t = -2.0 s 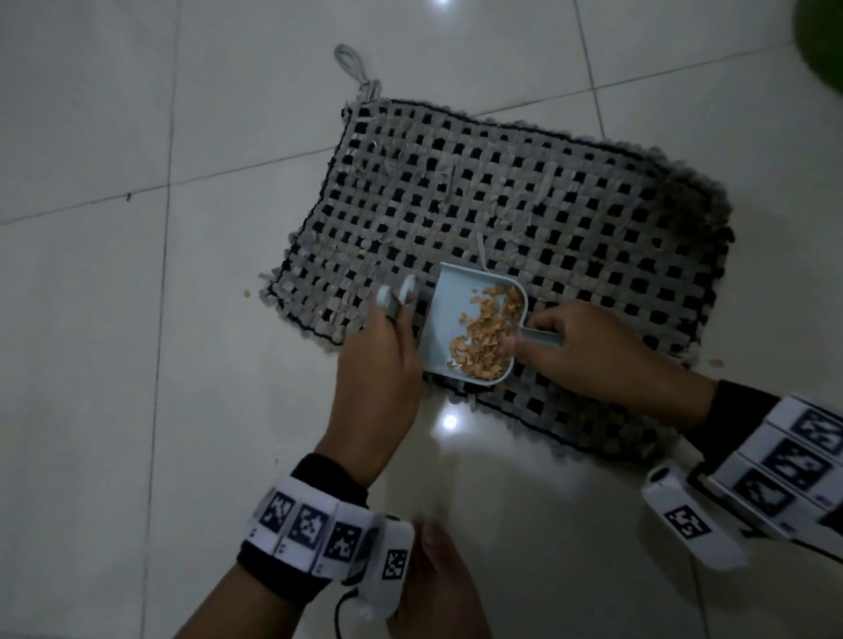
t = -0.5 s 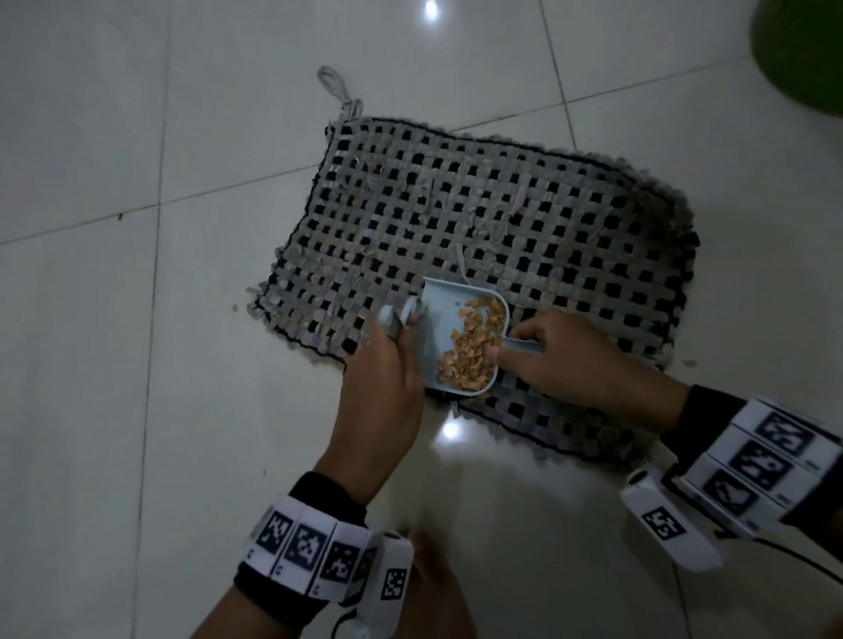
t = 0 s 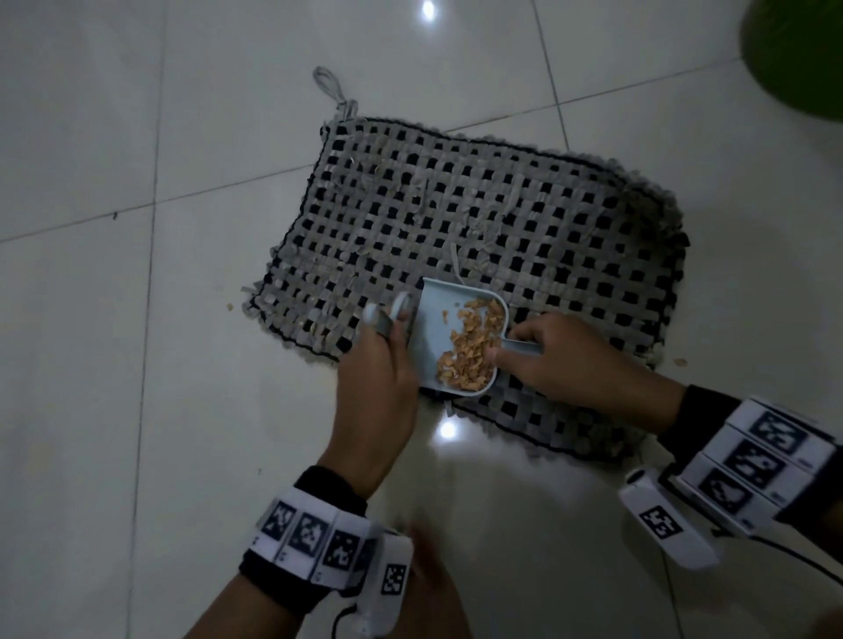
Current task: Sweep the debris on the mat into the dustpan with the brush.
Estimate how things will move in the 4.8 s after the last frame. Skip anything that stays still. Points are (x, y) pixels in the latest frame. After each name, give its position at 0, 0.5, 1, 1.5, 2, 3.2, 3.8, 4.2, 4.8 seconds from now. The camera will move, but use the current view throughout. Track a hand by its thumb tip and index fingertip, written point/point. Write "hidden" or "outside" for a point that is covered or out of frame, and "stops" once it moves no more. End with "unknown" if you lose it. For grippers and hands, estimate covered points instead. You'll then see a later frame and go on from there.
light blue dustpan: (460, 337) (464, 339) (474, 341) (489, 313) (552, 367) (561, 391) stops
small light blue brush: (391, 312) (404, 307) (434, 319) (411, 277) (433, 315) (455, 344) (425, 345) (499, 364) (477, 355)
left hand: (405, 315)/(413, 333) (413, 309)/(426, 315) (439, 318)/(450, 325) (381, 255)/(408, 255) (431, 295)/(443, 323) (468, 344)/(478, 342) (435, 351)/(445, 348) (503, 359)/(524, 353) (486, 352)/(500, 345)
right hand: (484, 347)/(503, 367) (488, 352)/(506, 370) (492, 355)/(514, 378) (524, 331)/(529, 346) (601, 377)/(599, 392) (600, 404)/(628, 428) (600, 405)/(611, 421) (598, 405)/(614, 422) (597, 403)/(623, 426)

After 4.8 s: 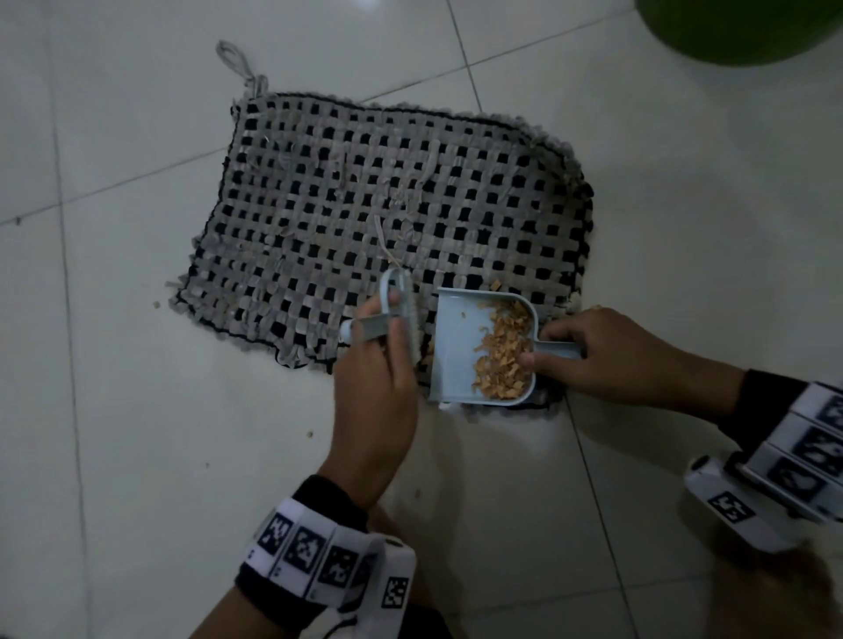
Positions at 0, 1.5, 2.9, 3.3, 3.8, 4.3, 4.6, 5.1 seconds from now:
light blue dustpan: (485, 348) (498, 357) (497, 357) (517, 368) (552, 349) (550, 347) (567, 351) (568, 358)
small light blue brush: (395, 320) (398, 339) (431, 333) (443, 286) (511, 280) (494, 272) (550, 321) (550, 296)
left hand: (402, 316)/(418, 308) (405, 322)/(398, 368) (435, 333)/(426, 376) (447, 276)/(455, 299) (499, 287)/(512, 278) (490, 274)/(497, 274) (559, 329)/(554, 326) (555, 302)/(554, 313)
right hand: (518, 354)/(543, 372) (536, 368)/(542, 375) (534, 369)/(542, 376) (561, 391)/(566, 408) (582, 388)/(587, 412) (578, 387)/(579, 403) (582, 386)/(578, 397) (593, 390)/(579, 396)

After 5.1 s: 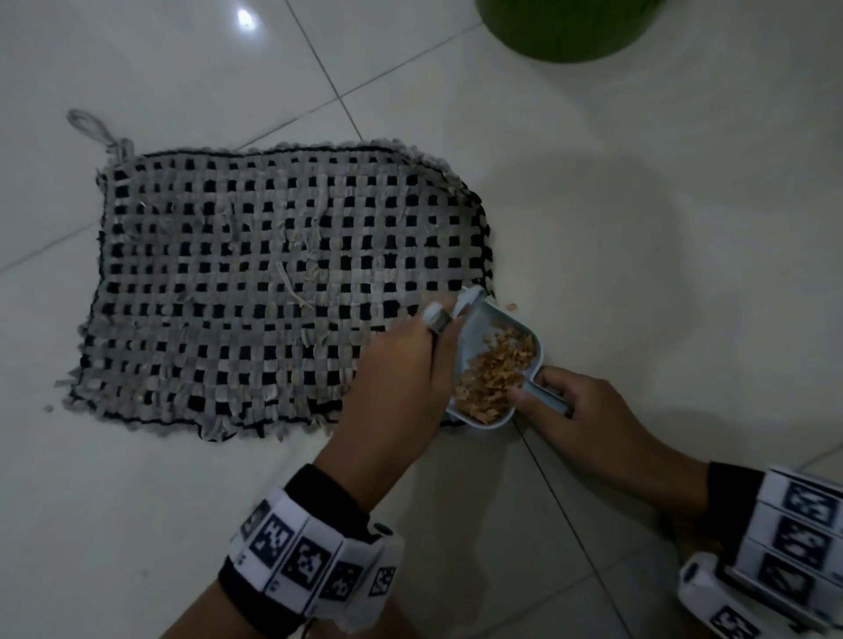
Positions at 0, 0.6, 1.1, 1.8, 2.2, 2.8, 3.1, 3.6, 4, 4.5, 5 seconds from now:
light blue dustpan: (493, 364) (501, 366) (506, 365) (508, 365) (505, 364) (536, 366) (533, 373) (578, 353) (600, 339) (615, 337) (600, 330)
small light blue brush: (456, 311) (454, 329) (383, 304) (451, 337) (380, 332) (355, 343) (420, 357) (474, 285) (522, 295) (610, 322) (553, 307)
left hand: (459, 317)/(466, 326) (455, 334)/(457, 324) (385, 313)/(389, 304) (455, 349)/(449, 335) (384, 342)/(385, 308) (338, 330)/(341, 296) (425, 364)/(423, 327) (470, 270)/(476, 275) (525, 304)/(514, 264) (609, 336)/(606, 282) (568, 300)/(562, 259)
right hand: (519, 392)/(513, 397) (525, 395)/(532, 410) (554, 385)/(559, 398) (547, 383)/(554, 393) (548, 385)/(563, 402) (583, 370)/(584, 379) (583, 380)/(584, 388) (636, 368)/(623, 369) (650, 344)/(653, 363) (647, 339)/(648, 360) (650, 340)/(642, 350)

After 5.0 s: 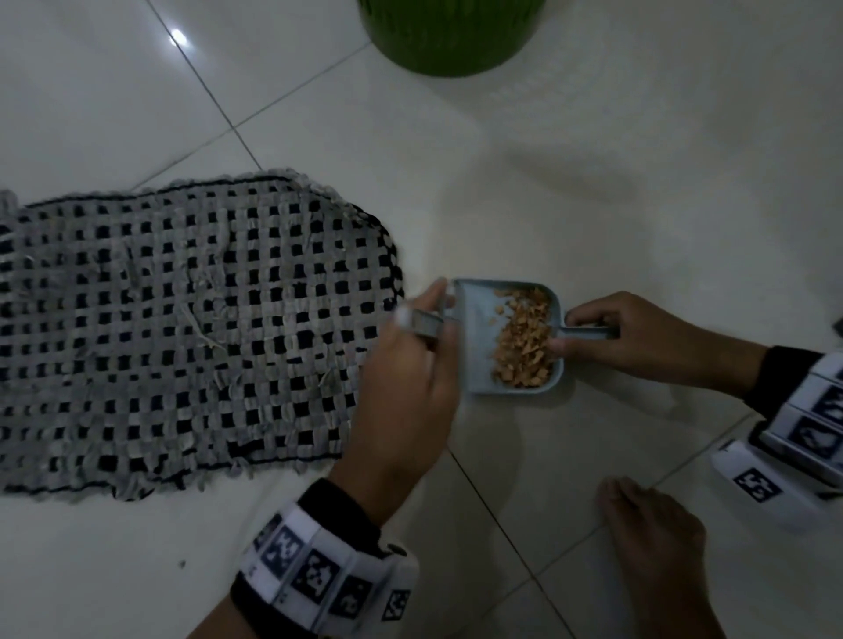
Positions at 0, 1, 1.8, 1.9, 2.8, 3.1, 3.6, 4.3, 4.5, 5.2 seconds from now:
light blue dustpan: (510, 337) (236, 555) (236, 542) (238, 541) (243, 539) (247, 536) (48, 582) outside outside outside
small light blue brush: (445, 325) outside (151, 588) (147, 595) (128, 599) (153, 579) outside outside outside outside
left hand: (455, 319)/(451, 277) outside (145, 602)/(133, 549) (136, 610)/(126, 554) (117, 615)/(106, 562) (146, 592)/(138, 541) outside outside outside outside
right hand: (553, 343)/(551, 352) (257, 552)/(309, 525) (263, 539)/(312, 542) (266, 538)/(312, 541) (275, 536)/(315, 540) (274, 536)/(315, 534) (89, 591)/(127, 581) outside/(37, 607) outside/(24, 606) outside/(19, 604)

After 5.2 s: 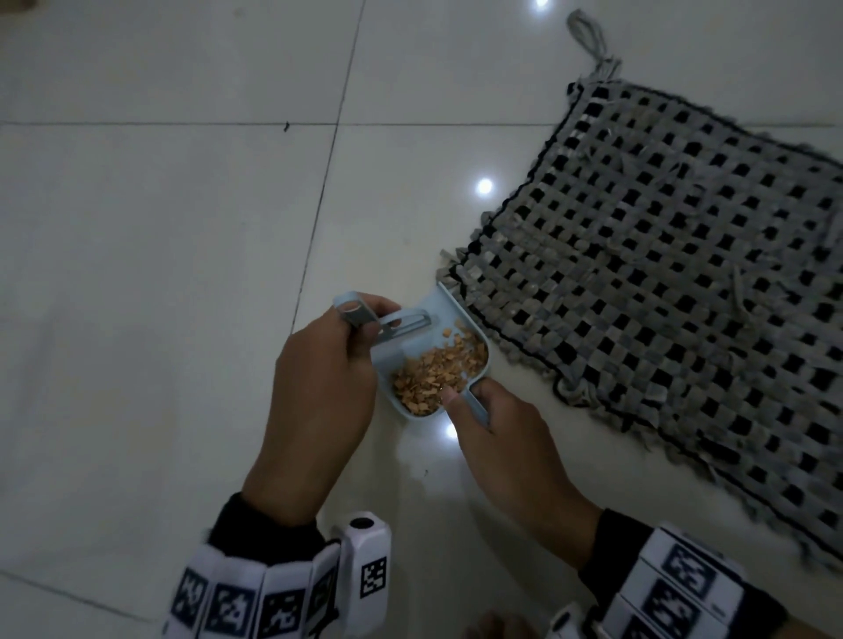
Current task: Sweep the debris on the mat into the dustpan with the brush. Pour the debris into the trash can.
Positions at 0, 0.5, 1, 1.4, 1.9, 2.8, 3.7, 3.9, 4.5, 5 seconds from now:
light blue dustpan: (435, 358) (476, 366) (799, 342) outside outside outside outside hidden hidden hidden
small light blue brush: (393, 324) (449, 337) outside outside outside outside hidden hidden hidden hidden
left hand: (368, 327)/(399, 318) (425, 330)/(441, 296) (755, 181)/(738, 116) outside (797, 302)/(791, 287) (820, 337)/(819, 333) unknown
right hand: (450, 389)/(457, 412) (465, 397)/(478, 433) (745, 371)/(713, 409) outside/(841, 479) outside/(826, 499) (837, 460)/(802, 480) outside unknown

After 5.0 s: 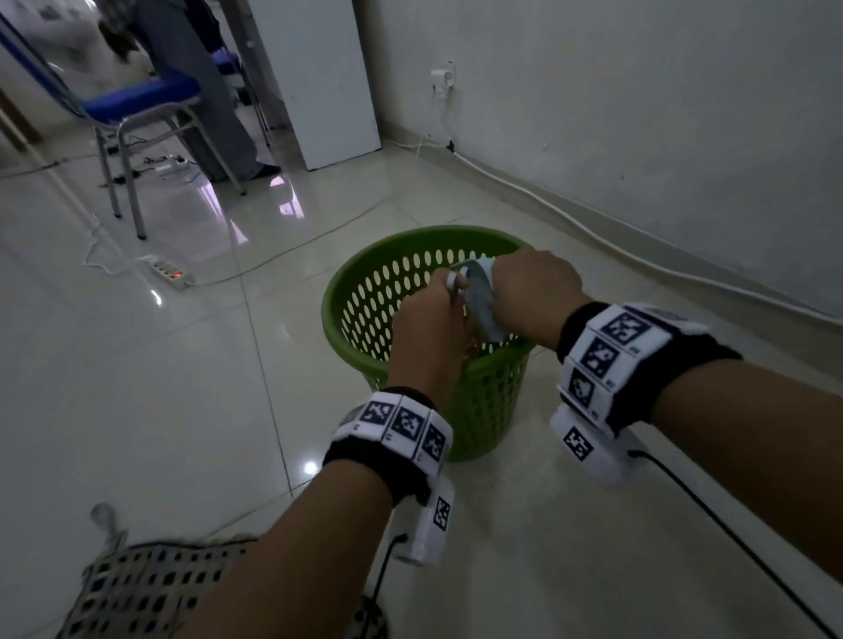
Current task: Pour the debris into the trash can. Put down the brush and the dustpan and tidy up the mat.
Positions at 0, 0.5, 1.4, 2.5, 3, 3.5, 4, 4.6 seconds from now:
light blue dustpan: (482, 296) (476, 283) (446, 305) (501, 451) (533, 544) (541, 528) (541, 528) hidden
small light blue brush: (457, 281) (438, 275) (488, 318) (497, 469) (523, 548) (531, 537) (531, 537) hidden
gray and black woven mat: (165, 593) (165, 593) (165, 593) (165, 593) (165, 593) (165, 593) outside outside
left hand: (460, 288)/(461, 288) (447, 273)/(451, 265) (487, 372)/(505, 344) (434, 496)/(387, 452) (462, 618)/(471, 591) outside outside outside
right hand: (498, 294)/(508, 300) (484, 285)/(508, 310) (531, 293)/(499, 367) (483, 547)/(479, 565) (484, 571)/(471, 592) (473, 597)/(484, 601) outside outside

